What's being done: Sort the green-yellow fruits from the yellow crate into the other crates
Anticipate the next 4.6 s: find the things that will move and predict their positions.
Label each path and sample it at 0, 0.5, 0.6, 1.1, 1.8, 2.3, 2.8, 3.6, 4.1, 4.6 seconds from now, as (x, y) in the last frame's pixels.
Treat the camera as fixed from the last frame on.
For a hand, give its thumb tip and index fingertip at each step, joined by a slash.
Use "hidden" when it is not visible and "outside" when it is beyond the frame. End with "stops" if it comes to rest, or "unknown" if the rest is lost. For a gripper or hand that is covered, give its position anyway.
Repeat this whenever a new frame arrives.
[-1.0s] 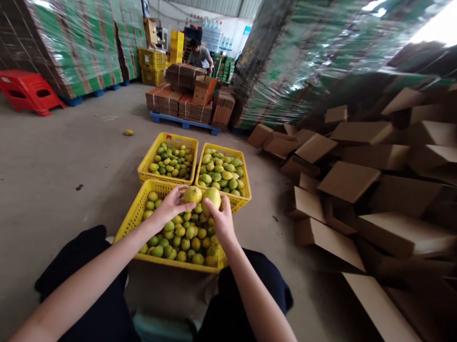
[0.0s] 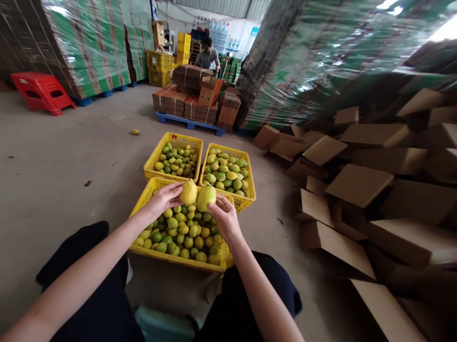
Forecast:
yellow oval fruit: (188, 193) (185, 211) (187, 212) (193, 200) (193, 197) (187, 195) hidden hidden hidden hidden
green-yellow oval fruit: (206, 199) (202, 216) (203, 217) (210, 205) (212, 204) (217, 205) (235, 210) (188, 274) hidden hidden
left hand: (184, 189)/(187, 186) (193, 200)/(190, 209) (190, 197)/(189, 211) (199, 206)/(198, 191) (193, 192)/(194, 187) (188, 186)/(197, 188) unknown
right hand: (209, 203)/(212, 196) (198, 206)/(196, 211) (201, 204)/(197, 213) (200, 212)/(209, 196) (210, 203)/(214, 199) (220, 200)/(216, 198) (240, 199)/(237, 198) (176, 262)/(181, 260) (231, 185)/(230, 184) unknown

